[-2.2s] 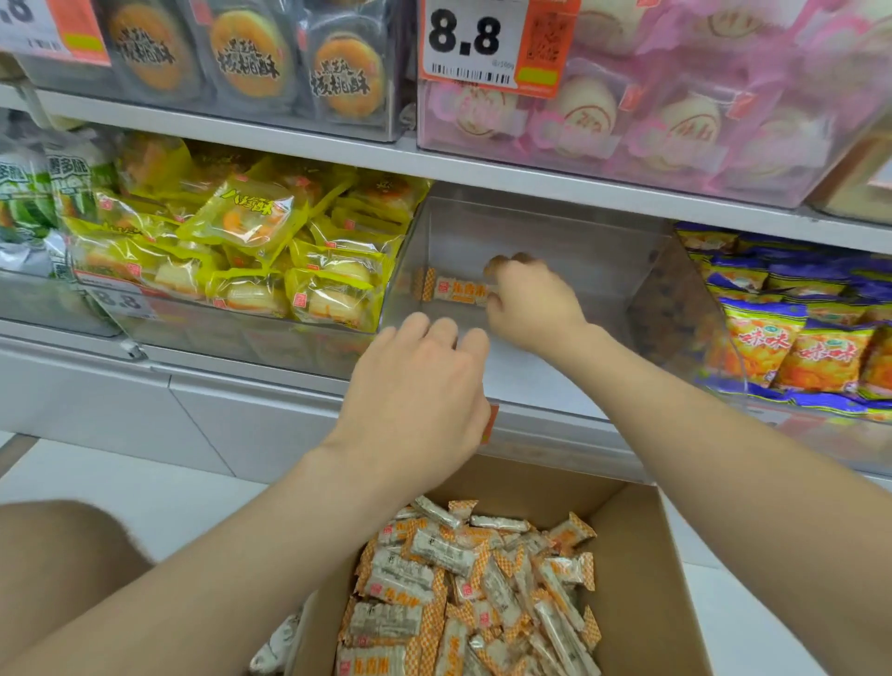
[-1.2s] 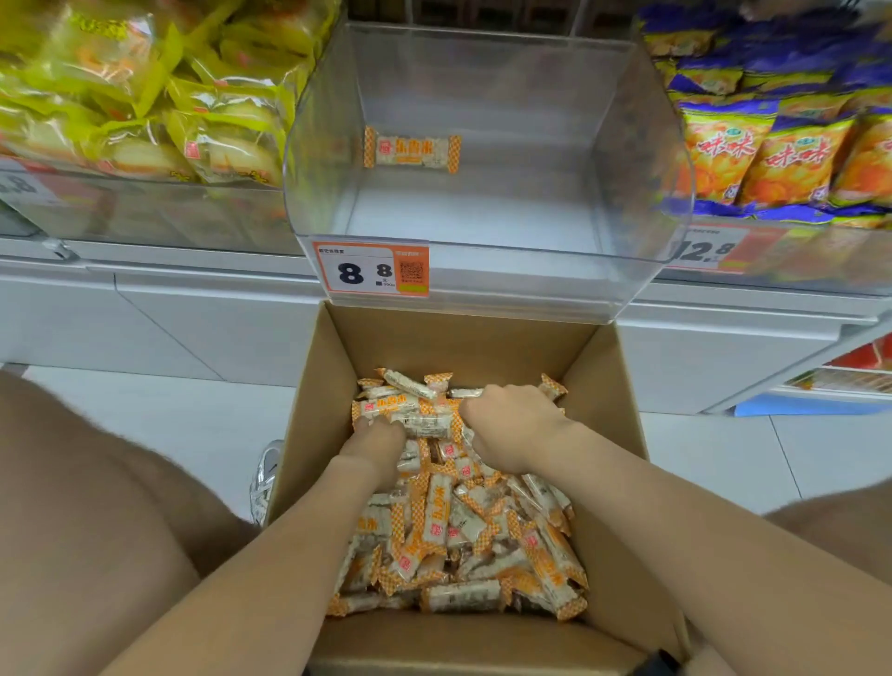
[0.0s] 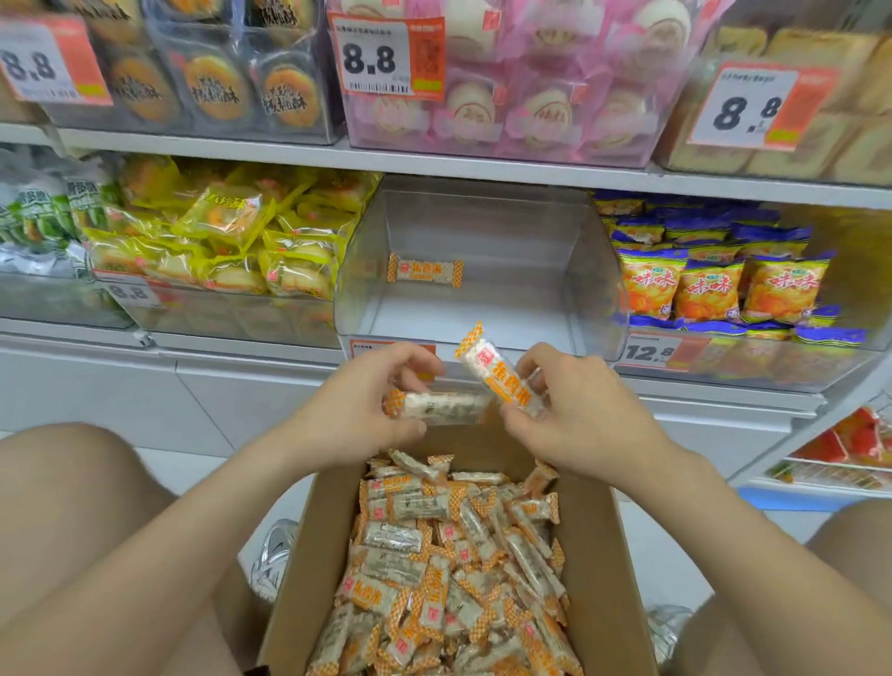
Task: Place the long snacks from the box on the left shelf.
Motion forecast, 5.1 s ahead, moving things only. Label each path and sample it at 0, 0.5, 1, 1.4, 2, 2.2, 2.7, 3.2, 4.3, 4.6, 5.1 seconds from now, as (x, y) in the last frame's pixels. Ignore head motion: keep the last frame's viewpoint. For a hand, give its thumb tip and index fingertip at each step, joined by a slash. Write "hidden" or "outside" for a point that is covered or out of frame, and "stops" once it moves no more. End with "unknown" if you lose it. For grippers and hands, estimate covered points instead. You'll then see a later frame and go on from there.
pair of orange and white snack bars: (477, 386) (457, 370) (439, 328) (443, 295) (428, 284) (423, 282) (420, 277) (420, 276) stops
left hand: (424, 428)/(438, 385) (444, 384)/(439, 342) (426, 322)/(417, 269) (354, 279)/(350, 244) (338, 275)/(346, 235) (339, 276)/(338, 236) (337, 275)/(338, 244) (341, 271)/(346, 237) (389, 536)/(395, 542) (384, 578)/(410, 554) (434, 519)/(429, 524)
right hand: (506, 407)/(519, 383) (474, 381)/(488, 360) (464, 345)/(458, 313) (454, 299)/(455, 284) (433, 283)/(438, 257) (424, 288)/(441, 266) (431, 282)/(434, 256) (435, 270)/(443, 245) (493, 535)/(501, 552) (523, 570)/(526, 542) (477, 510)/(475, 505)

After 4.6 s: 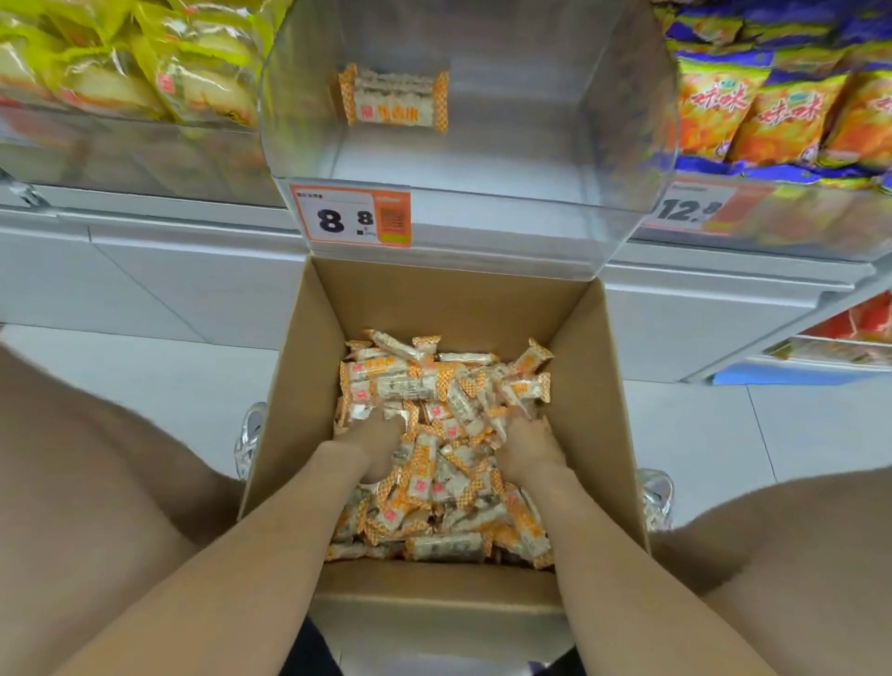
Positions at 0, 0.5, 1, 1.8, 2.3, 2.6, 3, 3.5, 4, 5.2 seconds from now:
pair of orange and white snack bars: hidden (445, 402) (401, 360) (379, 114) (385, 123) (382, 128) (382, 126) (393, 122) stops
left hand: (369, 457)/(396, 434) (419, 404)/(414, 408) (335, 340)/(355, 368) (360, 133)/(338, 47) (286, 142)/(249, 74) (302, 148)/(252, 70) (313, 150)/(254, 66) (317, 148)/(296, 142) (374, 427)/(388, 414) (431, 397)/(446, 356)
right hand: (511, 447)/(515, 421) (466, 394)/(464, 389) (407, 361)/(384, 309) (394, 140)/(380, 68) (409, 130)/(417, 111) (419, 126)/(414, 103) (412, 128)/(415, 91) (411, 157)/(384, 181) (479, 396)/(468, 407) (479, 364)/(483, 338)

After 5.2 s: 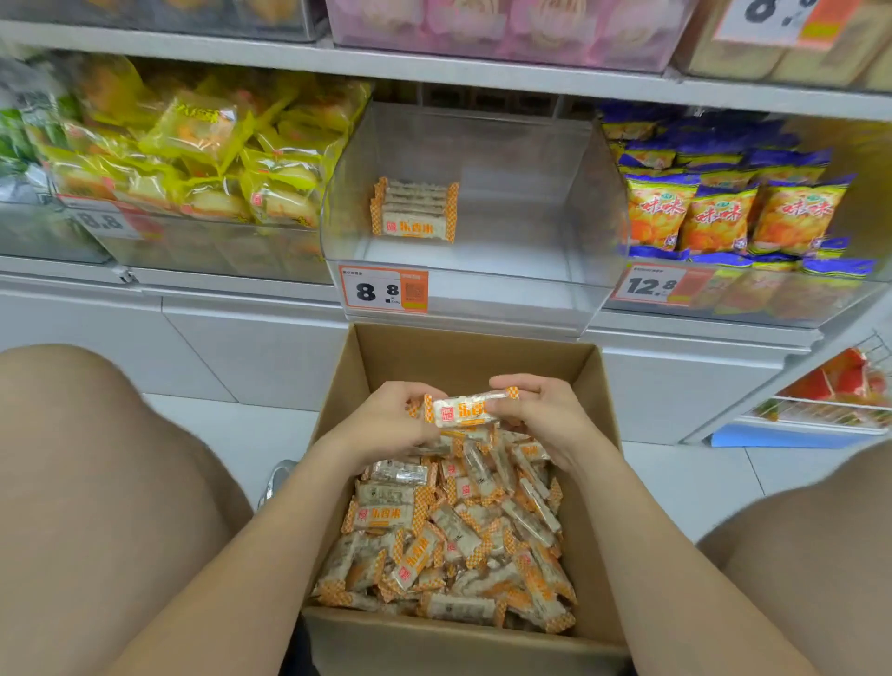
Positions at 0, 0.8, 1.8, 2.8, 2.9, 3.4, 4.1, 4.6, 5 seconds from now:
pair of orange and white snack bars: (467, 408) (424, 230) (401, 236) (414, 249) stops
pair of orange and white snack bars: hidden hidden hidden hidden hidden hidden (473, 412) (466, 382) (423, 310)
left hand: (443, 441)/(455, 405) (354, 254)/(330, 204) (347, 246)/(323, 197) (396, 542)/(386, 524) (391, 561)/(392, 521) (383, 526)/(397, 520) (413, 436)/(432, 420) (442, 376)/(451, 365) (401, 322)/(417, 285)
right hand: (484, 413)/(487, 391) (437, 231)/(433, 223) (430, 238)/(438, 218) (496, 504)/(498, 508) (502, 519)/(492, 518) (473, 525)/(468, 513) (497, 424)/(490, 389) (466, 395)/(496, 360) (441, 329)/(430, 279)

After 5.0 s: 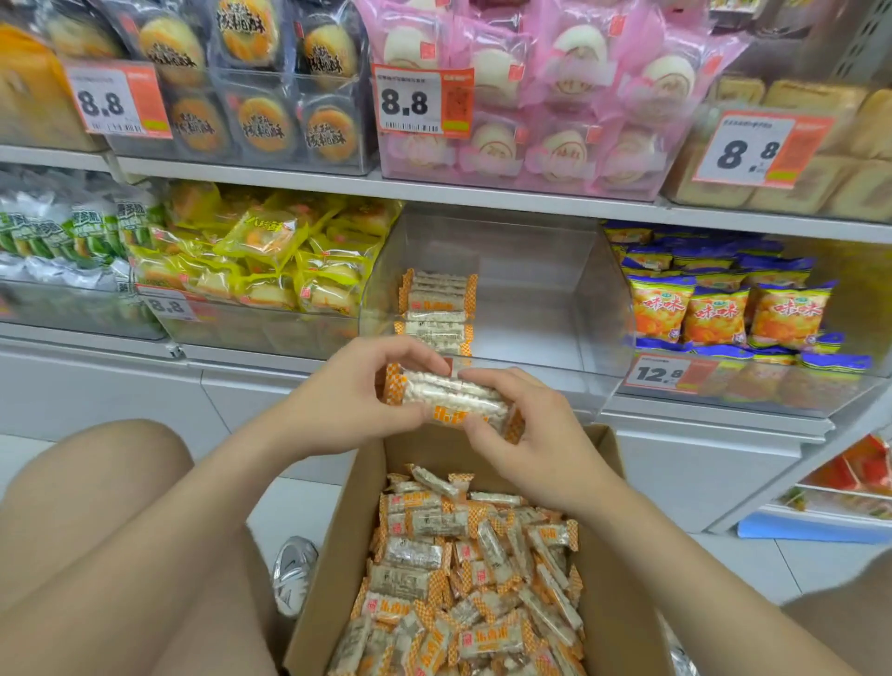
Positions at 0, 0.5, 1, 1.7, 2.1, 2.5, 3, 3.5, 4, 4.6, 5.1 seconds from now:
pair of orange and white snack bars: (450, 399) (513, 309) (507, 310) (491, 300) (495, 328) (457, 332) (446, 324) (445, 318) (431, 316) stops
left hand: (431, 409)/(446, 376) (413, 305)/(434, 302) (422, 297)/(435, 286) (414, 328)/(437, 320) (410, 305)/(430, 301) (412, 303)/(428, 298) (417, 321)/(428, 311) (419, 312)/(439, 309) (414, 263)/(421, 273) (438, 291)/(439, 296) (397, 591)/(399, 593)
right hand: (466, 417)/(457, 370) (525, 317)/(533, 302) (528, 314)/(539, 297) (510, 309)/(517, 295) (519, 323)/(509, 310) (478, 334)/(486, 319) (457, 331)/(474, 298) (462, 345)/(463, 348) (453, 332)/(466, 326) (482, 303)/(477, 316) (499, 565)/(500, 571)

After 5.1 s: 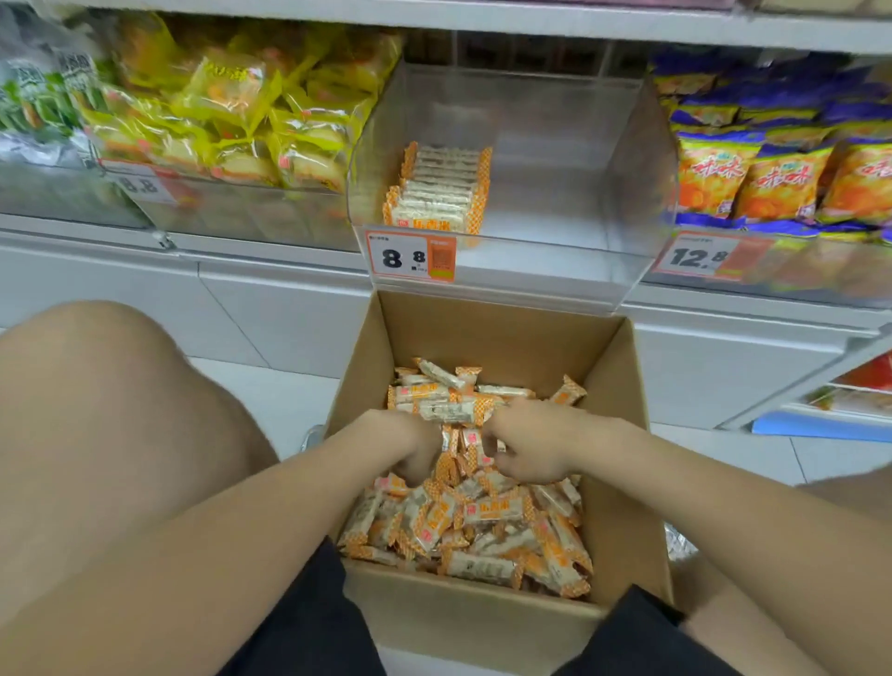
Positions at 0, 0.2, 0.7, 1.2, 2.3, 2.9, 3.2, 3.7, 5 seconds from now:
pair of orange and white snack bars: hidden hidden hidden (480, 410) (483, 271) (456, 149) (433, 224) (420, 231) (426, 225)
left hand: (404, 473)/(406, 475) (419, 529)/(426, 494) (450, 486)/(445, 474) (457, 379)/(455, 384) (434, 284)/(399, 269) (373, 212)/(376, 182) (359, 215)/(343, 174) (355, 217)/(349, 187) (431, 425)/(447, 398)
right hand: (502, 452)/(504, 458) (499, 475)/(494, 483) (523, 535)/(510, 523) (527, 406)/(530, 391) (500, 293)/(507, 282) (457, 194)/(464, 141) (458, 233)/(452, 211) (436, 240)/(468, 208) (532, 439)/(510, 405)

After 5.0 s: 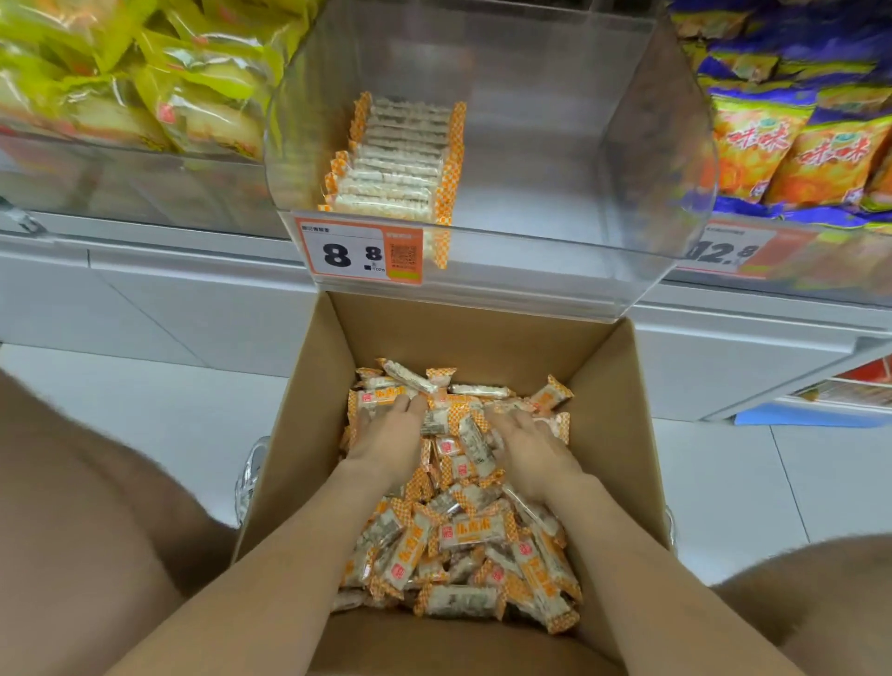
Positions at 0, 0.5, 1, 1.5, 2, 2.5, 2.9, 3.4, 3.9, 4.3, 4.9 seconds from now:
pair of orange and white snack bars: hidden (509, 420) (493, 429) (434, 379) (500, 141) (430, 249) (400, 251) (393, 240) (388, 227) stops
orange and white snack bar: hidden hidden hidden hidden hidden hidden hidden hidden hidden (458, 481) (473, 457)
left hand: (399, 439)/(416, 404) (382, 471)/(404, 437) (443, 464)/(453, 420) (453, 405)/(451, 334) (274, 151)/(292, 94) (277, 185)/(318, 134) (282, 187)/(327, 157) (279, 191)/(319, 164) (392, 322)/(383, 314) (368, 508)/(406, 473) (472, 437)/(458, 416)
right hand: (515, 450)/(489, 410) (531, 414)/(513, 384) (528, 404)/(501, 378) (433, 385)/(449, 333) (527, 169)/(518, 97) (429, 237)/(414, 226) (403, 224)/(444, 223) (416, 255)/(447, 224) (480, 255)/(457, 274) (508, 474)/(505, 489) (492, 458)/(489, 418)

